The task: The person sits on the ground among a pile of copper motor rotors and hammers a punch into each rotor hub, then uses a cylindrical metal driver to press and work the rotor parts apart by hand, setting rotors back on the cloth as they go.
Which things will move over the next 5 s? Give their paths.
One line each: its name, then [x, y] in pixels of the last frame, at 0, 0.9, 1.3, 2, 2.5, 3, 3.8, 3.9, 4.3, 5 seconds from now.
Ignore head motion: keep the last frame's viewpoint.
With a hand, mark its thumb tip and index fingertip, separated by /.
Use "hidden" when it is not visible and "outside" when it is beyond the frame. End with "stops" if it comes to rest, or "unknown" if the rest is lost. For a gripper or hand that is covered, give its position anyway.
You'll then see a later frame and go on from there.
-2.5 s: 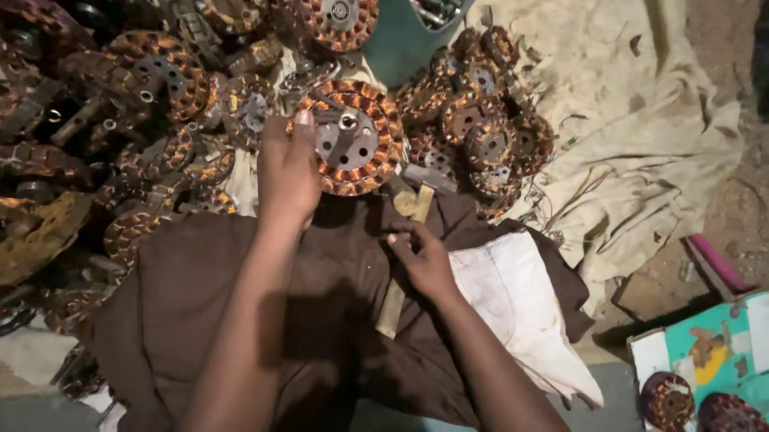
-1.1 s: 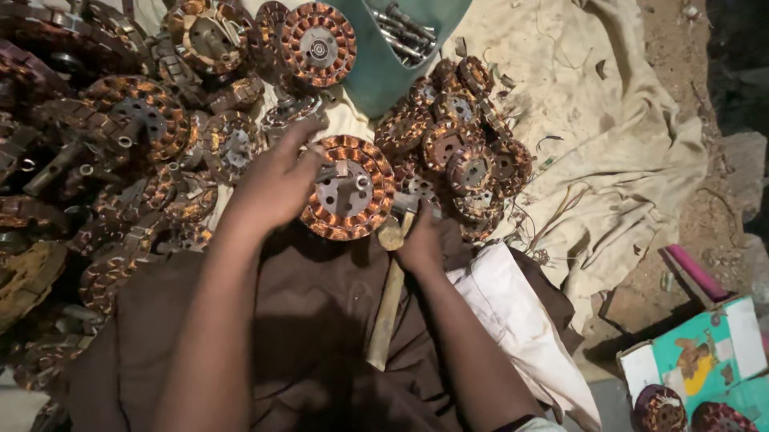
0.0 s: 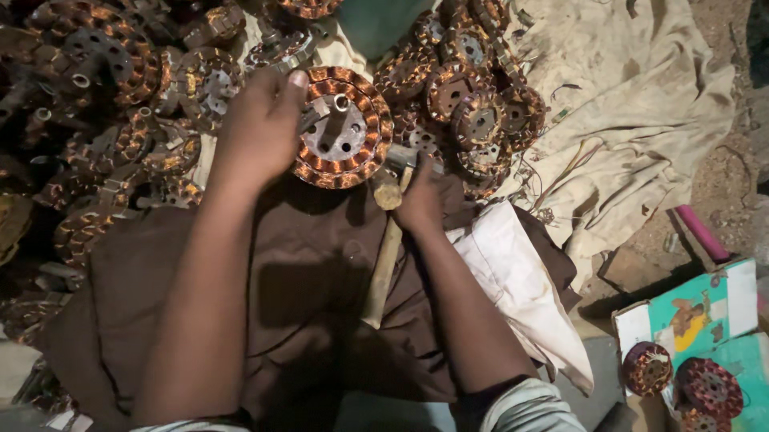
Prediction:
copper-wound motor rotor: [335, 127] [319, 122] [330, 106] [336, 104] [343, 108] [336, 108] [352, 112] [348, 103] [347, 103] [336, 107]
long hammer with pale wooden handle: [392, 226] [417, 253] [545, 143] [736, 80] outside outside [445, 193] [511, 212] outside [489, 326]
left hand: [297, 79]/[287, 87] [291, 65]/[280, 73] [296, 54]/[283, 68] [291, 53]/[284, 69] [302, 56]/[286, 74] [292, 54]/[283, 74] [295, 45]/[285, 57] [301, 43]/[289, 43] [306, 49]/[290, 71] [292, 55]/[299, 57]
right hand: [384, 188]/[427, 153] [404, 227]/[396, 213] [553, 189]/[548, 125] [544, 95]/outside unknown

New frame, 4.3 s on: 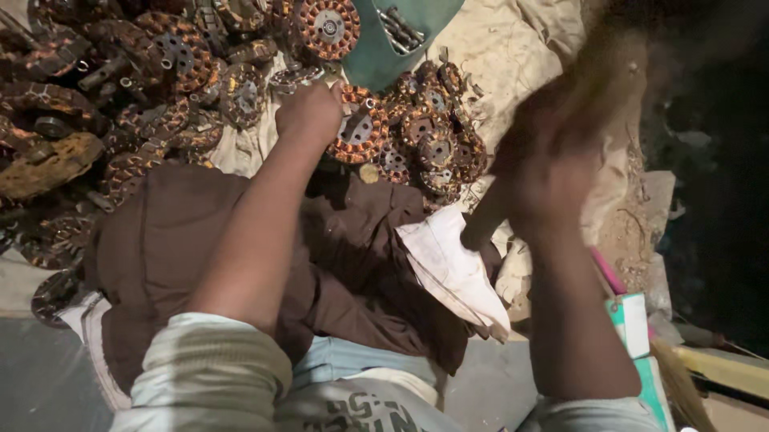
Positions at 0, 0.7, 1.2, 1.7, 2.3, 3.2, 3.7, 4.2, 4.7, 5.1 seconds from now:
copper-wound motor rotor: [356, 125] [347, 126] [331, 129] [333, 119] [339, 119] [356, 119] [359, 125] [355, 122] [360, 122] [361, 124]
long hammer with pale wooden handle: [565, 114] [438, 315] [434, 306] [430, 300] [437, 245] [573, 142] [570, 185] [621, 104] [652, 99] [469, 143]
left hand: [337, 85]/[320, 98] [328, 87]/[327, 91] [313, 88]/[319, 92] [312, 88]/[318, 91] [316, 76]/[306, 97] [333, 77]/[325, 95] [333, 83]/[329, 93] [334, 82]/[324, 90] [338, 78]/[332, 90] [330, 83]/[326, 90]
right hand: [502, 100]/[550, 55] [427, 304]/[425, 296] [420, 297]/[419, 296] [420, 294]/[415, 295] [432, 234]/[421, 234] [533, 102]/[572, 30] [613, 120]/[614, 70] [598, 116]/[624, 62] [609, 133]/[607, 86] [462, 122]/[462, 105]

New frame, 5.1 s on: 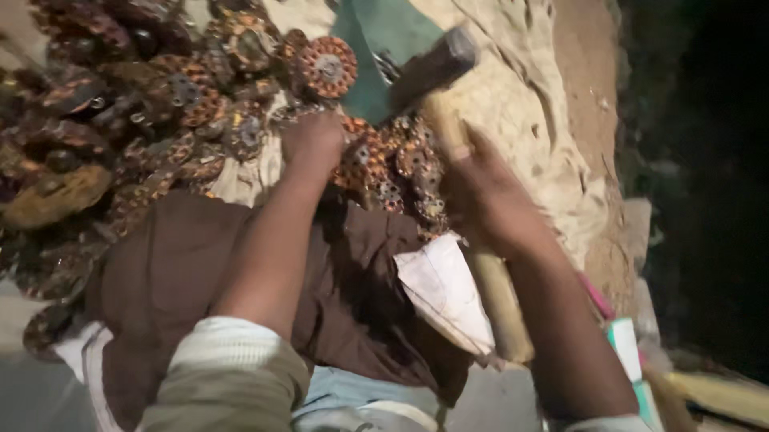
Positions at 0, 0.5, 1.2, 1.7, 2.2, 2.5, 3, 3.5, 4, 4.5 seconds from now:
long hammer with pale wooden handle: [464, 174] [431, 189] [534, 140] [471, 193] [427, 198] [569, 130] [448, 248] [448, 294] [443, 286] [467, 185]
left hand: [330, 119]/[325, 125] [337, 124]/[332, 142] [336, 111]/[327, 128] [337, 115]/[328, 122] [334, 120]/[329, 127] [336, 117]/[330, 127] [335, 124]/[325, 134] [334, 117]/[324, 126] [333, 115]/[321, 124] [330, 118]/[316, 131]
right hand: [457, 155]/[456, 140] [453, 164]/[457, 136] [540, 149]/[526, 159] [467, 170]/[455, 150] [425, 193]/[427, 159] [561, 179]/[589, 114] [444, 252]/[444, 228] [443, 290]/[440, 297] [429, 275]/[427, 275] [452, 198]/[486, 134]

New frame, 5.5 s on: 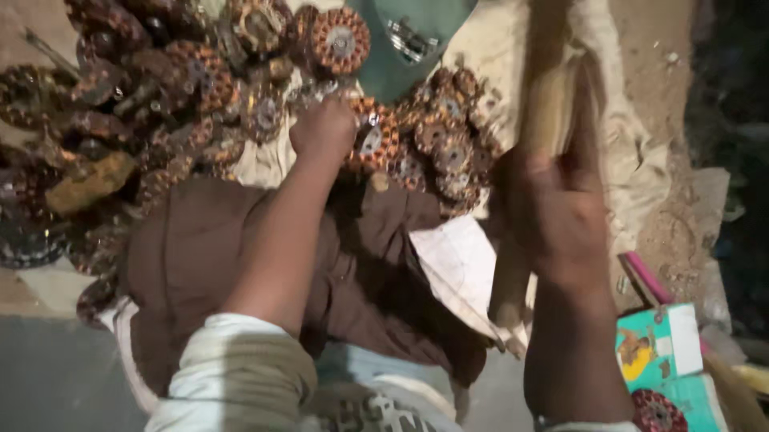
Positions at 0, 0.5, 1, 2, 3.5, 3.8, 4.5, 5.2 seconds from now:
copper-wound motor rotor: [370, 134] [370, 135] [370, 138] [369, 139] [367, 139] [366, 140] [365, 139] [351, 175]
long hammer with pale wooden handle: [541, 126] [478, 161] [461, 192] [449, 173] [442, 183] [420, 211] [398, 230] [391, 232]
left hand: [344, 96]/[336, 107] [343, 101]/[335, 105] [344, 97]/[337, 108] [346, 101]/[336, 116] [348, 115]/[344, 120] [347, 104]/[340, 116] [344, 102]/[334, 107] [315, 159]/[327, 172]
right hand: [529, 165]/[579, 88] [476, 183]/[495, 117] [454, 208]/[467, 151] [442, 192]/[455, 146] [434, 211]/[446, 157] [416, 218]/[428, 183] [387, 247]/[391, 223] [383, 242]/[390, 222]

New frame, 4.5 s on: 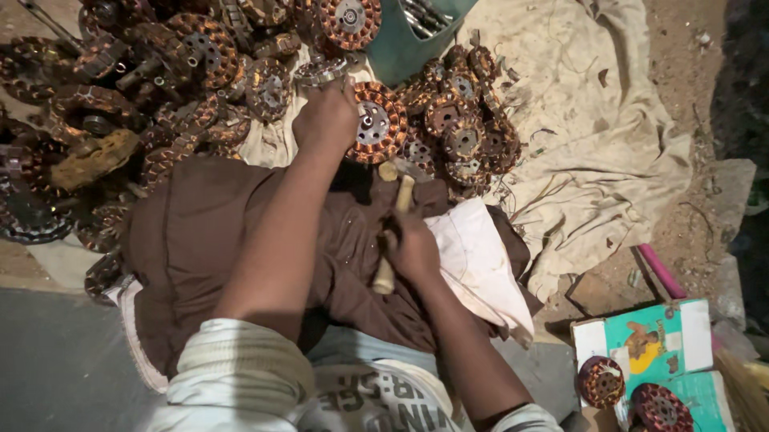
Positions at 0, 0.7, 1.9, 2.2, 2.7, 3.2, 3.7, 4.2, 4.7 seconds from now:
copper-wound motor rotor: [370, 122] [354, 159] [335, 280] [332, 283] [345, 223] [305, 159] [312, 162] stops
long hammer with pale wooden handle: [400, 216] [393, 218] [382, 206] stops
short hammer with darker wooden handle: [388, 170] [388, 170] [388, 170] [388, 170] [388, 170] [391, 168] [418, 195] [336, 172] [336, 169]
left hand: [350, 83]/[340, 89] [318, 141]/[331, 155] [253, 202]/[318, 254] [258, 202]/[319, 257] [325, 204]/[330, 202] [279, 147]/[284, 155] [284, 151]/[284, 162] [282, 149]/[286, 161] [285, 146]/[288, 155]
right hand: [389, 233]/[394, 209] [386, 228]/[393, 208] [350, 292]/[361, 265] [352, 300]/[357, 269] [381, 256]/[368, 227] [406, 150]/[385, 167] [426, 209]/[424, 179] [339, 192]/[347, 156] [341, 185]/[349, 148]

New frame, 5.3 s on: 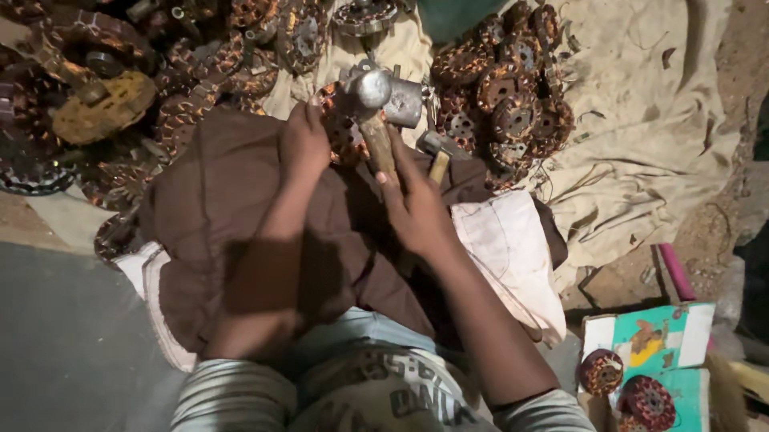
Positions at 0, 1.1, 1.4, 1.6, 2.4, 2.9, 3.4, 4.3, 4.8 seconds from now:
copper-wound motor rotor: [344, 125] [356, 147] [378, 175] [392, 210] [367, 197] [377, 195] [361, 185] [364, 180] [342, 159]
short hammer with darker wooden handle: [381, 150] [454, 168] [433, 171] stops
left hand: [315, 103]/[316, 114] [351, 118]/[336, 130] [347, 132]/[354, 148] [336, 172]/[386, 175] [310, 191]/[371, 176] [352, 204]/[377, 169] [359, 202]/[359, 158] [322, 164]/[345, 153] [327, 132]/[325, 130]
right hand: [381, 177]/[392, 127] [435, 183]/[477, 144] [414, 225]/[449, 181] [407, 244]/[417, 203] [360, 222]/[378, 210] [372, 212]/[384, 207] [412, 210]/[414, 192] [385, 216]/[389, 227] [361, 187]/[365, 190]

